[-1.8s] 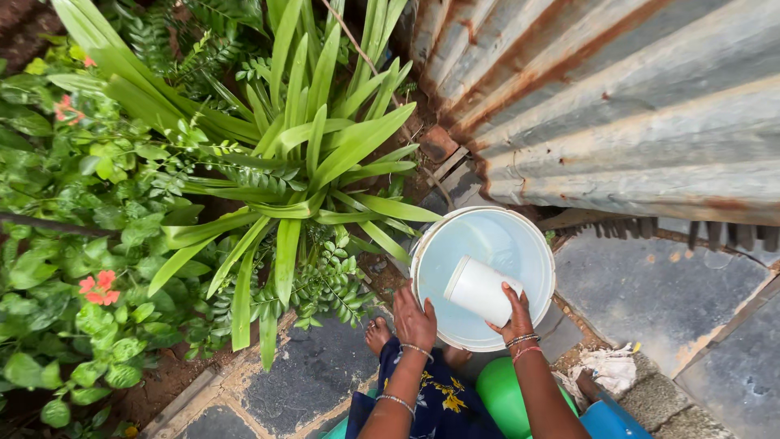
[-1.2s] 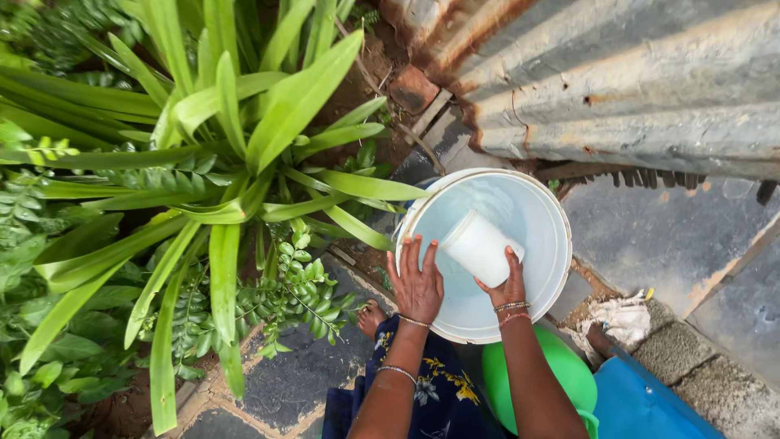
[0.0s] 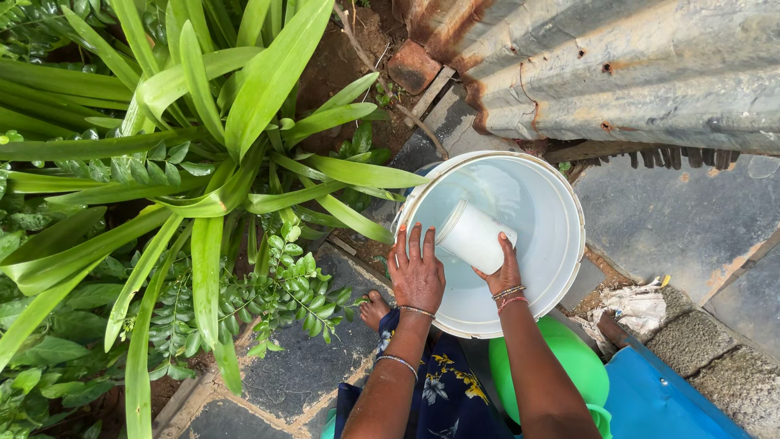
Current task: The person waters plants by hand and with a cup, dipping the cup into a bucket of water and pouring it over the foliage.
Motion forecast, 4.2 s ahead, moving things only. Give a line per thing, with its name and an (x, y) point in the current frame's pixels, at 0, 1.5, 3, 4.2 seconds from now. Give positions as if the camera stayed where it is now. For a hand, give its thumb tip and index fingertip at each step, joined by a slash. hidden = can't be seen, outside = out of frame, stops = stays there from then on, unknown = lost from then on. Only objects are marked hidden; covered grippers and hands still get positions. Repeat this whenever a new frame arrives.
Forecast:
white plastic cup: (475, 237) (474, 223) outside hidden
left hand: (432, 259)/(429, 228) (431, 250)/(426, 217) (495, 22)/outside unknown
right hand: (502, 235)/(502, 232) (520, 232)/(488, 208) (697, 46)/(583, 3) unknown

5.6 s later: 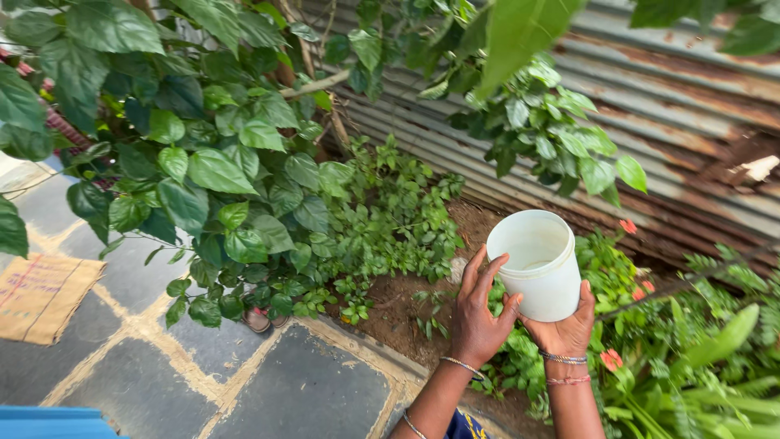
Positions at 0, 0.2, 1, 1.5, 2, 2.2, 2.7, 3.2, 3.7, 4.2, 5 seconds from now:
white plastic cup: (536, 263) (516, 215) (484, 102) (491, 107) (475, 108) (481, 94) (531, 24) outside outside (563, 14) outside
long leafy hibiscus branch: (390, 61) (390, 61) (390, 61) (434, 33) (432, 79) (440, 73) (442, 74) (435, 78) (433, 89) (438, 83) (441, 82)
left hand: (519, 295)/(503, 253) (501, 245)/(484, 203) (383, 122)/(365, 85) (361, 79)/(355, 34) (366, 102)/(369, 51) (363, 109)/(368, 59) (367, 112)/(371, 59) (365, 114)/(368, 60) (366, 114)/(369, 63) (367, 113)/(369, 60) (371, 116)/(373, 64)
right hand: (588, 284)/(551, 256) (565, 230)/(530, 211) (515, 110)/(499, 99) (498, 122)/(514, 106) (479, 123)/(501, 110) (486, 109)/(508, 97) (544, 34)/(562, 20) outside outside (596, 6)/outside outside

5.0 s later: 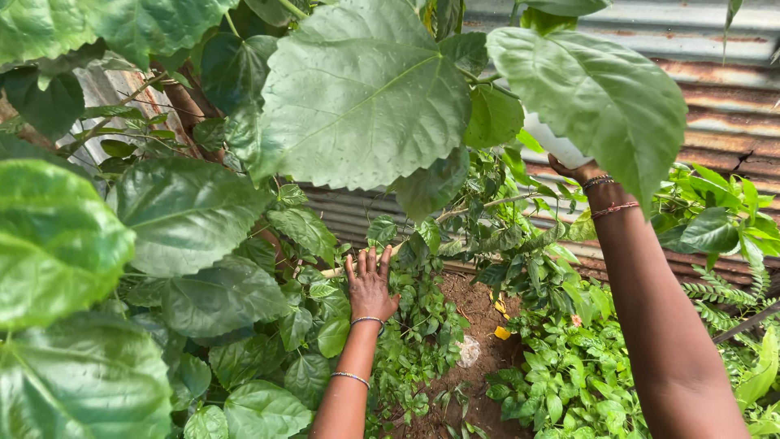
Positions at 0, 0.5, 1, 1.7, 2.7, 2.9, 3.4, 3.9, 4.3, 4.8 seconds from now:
white plastic cup: (561, 132) (556, 129) (553, 129) (547, 138) (546, 136) (545, 148) (652, 117) (677, 137) (669, 129) (678, 130)
long leafy hibiscus branch: (439, 217) (437, 218) (437, 219) (438, 220) (438, 222) (435, 224) (443, 204) (430, 205) (432, 204) (426, 206)
left hand: (398, 296)/(385, 243) (396, 297)/(383, 243) (396, 296)/(382, 244) (394, 295)/(380, 241) (391, 290)/(377, 238) (391, 290)/(375, 238) (388, 286)/(370, 239) (387, 286)/(368, 244) (387, 284)/(370, 233) (382, 286)/(367, 235)
right hand: (624, 102)/(580, 94) (622, 103)/(577, 94) (620, 105)/(572, 96) (604, 114)/(556, 105) (583, 117)/(554, 101) (596, 121)/(567, 108) (692, 123)/(662, 111) (733, 131)/(701, 115) (735, 126)/(705, 110) (744, 126)/(718, 111)

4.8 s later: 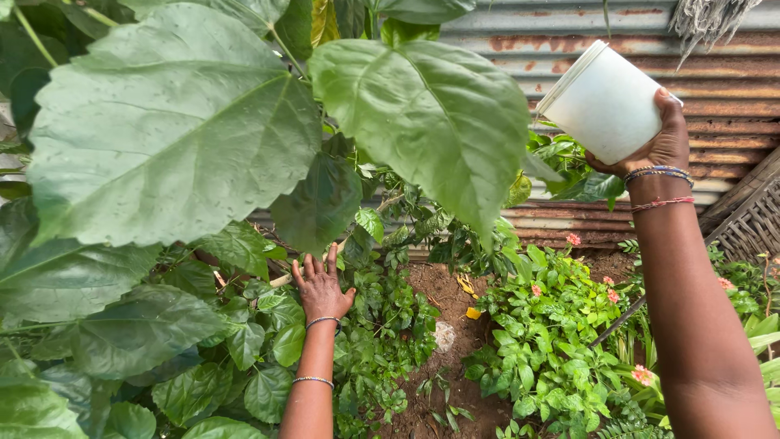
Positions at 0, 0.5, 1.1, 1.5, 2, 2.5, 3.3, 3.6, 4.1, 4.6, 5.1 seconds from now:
white plastic cup: (604, 102) (624, 103) (649, 101) (665, 104) (698, 101) (724, 98) (730, 88) (729, 88) (737, 95) (750, 94) (760, 87)
long leafy hibiscus branch: (383, 205) (383, 209) (381, 213) (384, 212) (364, 231) (352, 244) (345, 245) (345, 248) (445, 211) (393, 211) (377, 217)
left hand: (353, 290)/(330, 241) (354, 293)/(330, 244) (354, 292)/(330, 243) (355, 293)/(332, 243) (357, 292)/(335, 243) (357, 292)/(335, 243) (356, 290)/(334, 240) (358, 290)/(335, 243) (356, 292)/(332, 269) (347, 295)/(321, 271) (349, 296)/(321, 268)
right hand: (659, 90)/(638, 79) (680, 92)/(664, 80) (711, 89)/(686, 79) (729, 93)/(713, 84) (770, 87)/(748, 76) outside/(777, 72) outside outside outside outside outside

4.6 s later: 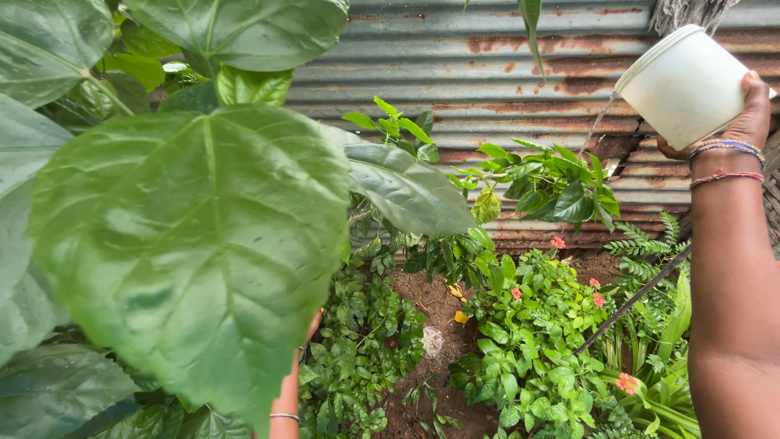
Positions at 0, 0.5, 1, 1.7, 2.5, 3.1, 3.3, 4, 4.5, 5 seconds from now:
white plastic cup: (685, 87) (692, 79) (682, 84) (641, 82) (555, 91) (513, 103) (505, 102) (480, 97) (474, 87) (478, 82)
long leafy hibiscus branch: (363, 216) (347, 223) (338, 230) (385, 225) (423, 193) (327, 259) (325, 260) (362, 234) stops
left hand: (322, 304)/(293, 282) (323, 305)/(292, 279) (315, 314)/(284, 277) (313, 298)/(285, 270) (330, 307)/(303, 279) (334, 311)/(307, 265) (334, 312)/(307, 265) (336, 313)/(311, 267) stops
right hand: (751, 73)/(734, 57) (756, 66)/(729, 55) (746, 69)/(720, 57) (704, 70)/(680, 54) (601, 79)/(594, 74) (558, 87)/(546, 81) (548, 86)/(541, 82) (510, 80)/(497, 76) (497, 75)/(485, 71) (505, 67)/(497, 66)

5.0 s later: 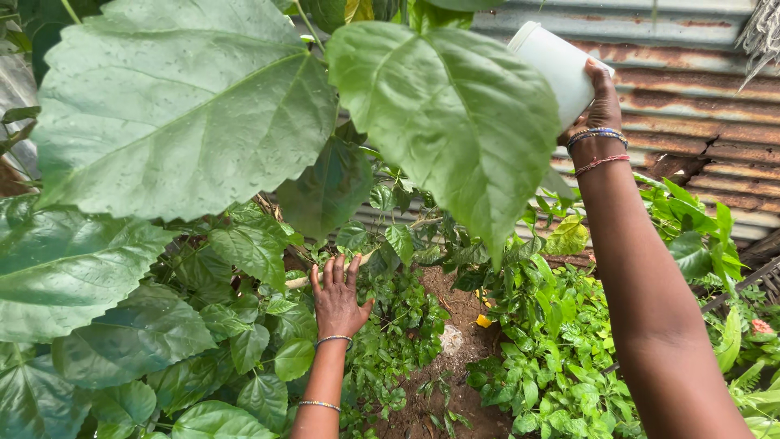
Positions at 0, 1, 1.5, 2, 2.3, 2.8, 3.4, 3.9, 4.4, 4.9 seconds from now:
white plastic cup: (556, 77) (566, 67) (571, 63) (578, 67) (582, 66) (586, 67) (600, 71) (591, 73) (566, 82) (516, 75)
long leafy hibiscus branch: (414, 226) (421, 233) (444, 239) (433, 247) (435, 253) (428, 266) (421, 273) (420, 264) (419, 244) (415, 246)
left hand: (372, 301)/(356, 253) (375, 304)/(358, 258) (375, 311)/(358, 265) (373, 313)/(350, 289) (369, 321)/(344, 297) (365, 327)/(342, 294) (356, 328)/(338, 291) (357, 322)/(338, 285) (360, 305)/(339, 279) (356, 306)/(340, 270)
right hand: (592, 63)/(580, 61) (602, 50)/(596, 56) (620, 45)/(614, 46) (623, 49)/(622, 46) (626, 50)/(626, 48) (629, 51)/(629, 48) (643, 55)/(651, 57) (640, 58)/(637, 53) (609, 68)/(605, 71) (553, 61)/(548, 65)

